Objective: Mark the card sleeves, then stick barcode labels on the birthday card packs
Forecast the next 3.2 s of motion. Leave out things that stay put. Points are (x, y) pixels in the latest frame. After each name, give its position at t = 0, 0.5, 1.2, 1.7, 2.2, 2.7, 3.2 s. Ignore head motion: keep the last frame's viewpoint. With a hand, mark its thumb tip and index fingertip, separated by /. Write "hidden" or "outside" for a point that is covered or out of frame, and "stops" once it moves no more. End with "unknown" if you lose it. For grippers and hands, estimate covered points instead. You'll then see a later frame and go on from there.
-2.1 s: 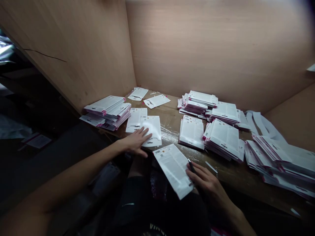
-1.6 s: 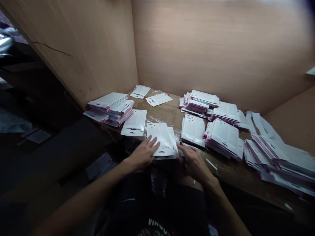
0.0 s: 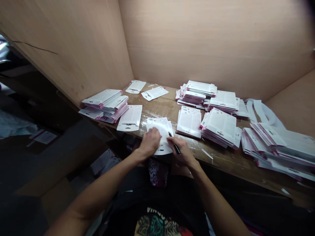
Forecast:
white card sleeve with pink edge: (130, 118) (130, 118) (130, 118) (149, 126) (161, 136) stops
black marker pen: (175, 144) (172, 147) (167, 146) (187, 145) (184, 147) (184, 144) (178, 147)
left hand: (155, 135)/(154, 136) (158, 153)/(157, 148) (148, 142)/(150, 130) (140, 140)/(148, 133) (164, 154)/(165, 146) (164, 149)/(165, 145) (155, 143)/(154, 144)
right hand: (169, 144)/(165, 141) (165, 151)/(163, 145) (161, 153)/(159, 146) (180, 140)/(177, 133) (175, 146)/(173, 146) (175, 144)/(171, 141) (170, 149)/(168, 143)

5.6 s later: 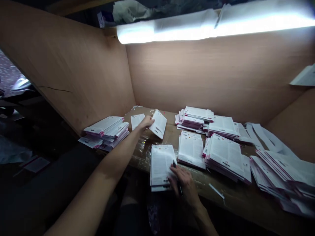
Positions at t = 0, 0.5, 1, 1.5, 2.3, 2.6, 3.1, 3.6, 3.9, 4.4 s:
white card sleeve with pink edge: hidden (163, 162) (166, 164) (166, 164) (165, 165) (165, 166) (164, 165) (161, 175) (165, 179) (167, 182)
white card sleeve with pink edge: (138, 121) (138, 121) (138, 121) (138, 121) (138, 121) (138, 121) (138, 121) (138, 136) (138, 141) (138, 141)
black marker pen: (178, 180) (181, 178) (186, 184) (184, 180) (178, 181) (182, 186) (178, 176) (178, 180) (183, 184) (188, 192)
right hand: (173, 178)/(170, 169) (178, 176)/(172, 168) (178, 180)/(174, 178) (174, 177)/(170, 175) (169, 193)/(167, 173) (172, 191)/(169, 178) (172, 175)/(168, 166) (169, 180)/(169, 170) (174, 182)/(176, 175) (179, 190)/(181, 180)

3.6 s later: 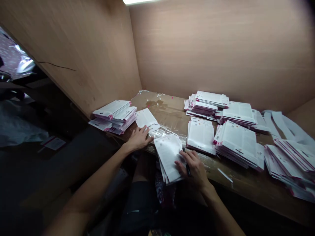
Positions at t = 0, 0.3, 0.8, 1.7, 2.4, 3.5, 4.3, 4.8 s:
white card sleeve with pink edge: (171, 157) (175, 162) (179, 164) (184, 178) stops
white card sleeve with pink edge: (147, 120) (147, 125) (147, 125) (170, 143) (174, 148) stops
black marker pen: (187, 163) (191, 167) (197, 174) (201, 174) (205, 168) stops
left hand: (154, 138)/(151, 129) (141, 149)/(149, 138) (148, 139)/(147, 128) (170, 156)/(171, 155) (176, 159)/(181, 151) (176, 158)/(181, 151) (179, 156)/(179, 152) (179, 156)/(179, 152)
right hand: (178, 163)/(178, 153) (183, 165)/(184, 158) (188, 172)/(190, 163) (196, 171)/(194, 159) (193, 164)/(190, 165) (195, 164)/(189, 161) (193, 163)/(189, 163) (192, 164)/(187, 161)

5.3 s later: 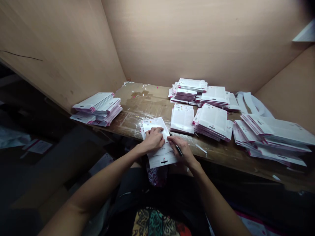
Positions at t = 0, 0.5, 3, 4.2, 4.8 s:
white card sleeve with pink edge: (157, 132) (156, 132) (154, 128) (158, 126) (150, 119)
left hand: (163, 140)/(160, 143) (160, 144)/(160, 139) (150, 139)/(154, 137) (145, 135)/(141, 128) (128, 155)/(129, 155)
right hand: (170, 143)/(165, 138) (166, 150)/(164, 140) (221, 172)/(221, 169) (157, 136)/(158, 128) (144, 142)/(150, 145)

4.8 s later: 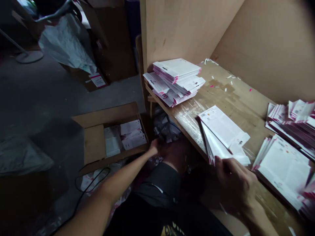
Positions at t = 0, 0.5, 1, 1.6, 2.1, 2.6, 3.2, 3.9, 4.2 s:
strip of white barcode labels: hidden hidden hidden (136, 136) (120, 132) (116, 142) (112, 149) (130, 147) (132, 149)
right hand: (216, 160)/(221, 169) (212, 165)/(216, 162) (211, 164)/(215, 163) (193, 173)/(193, 179) (157, 180)/(158, 180) unknown

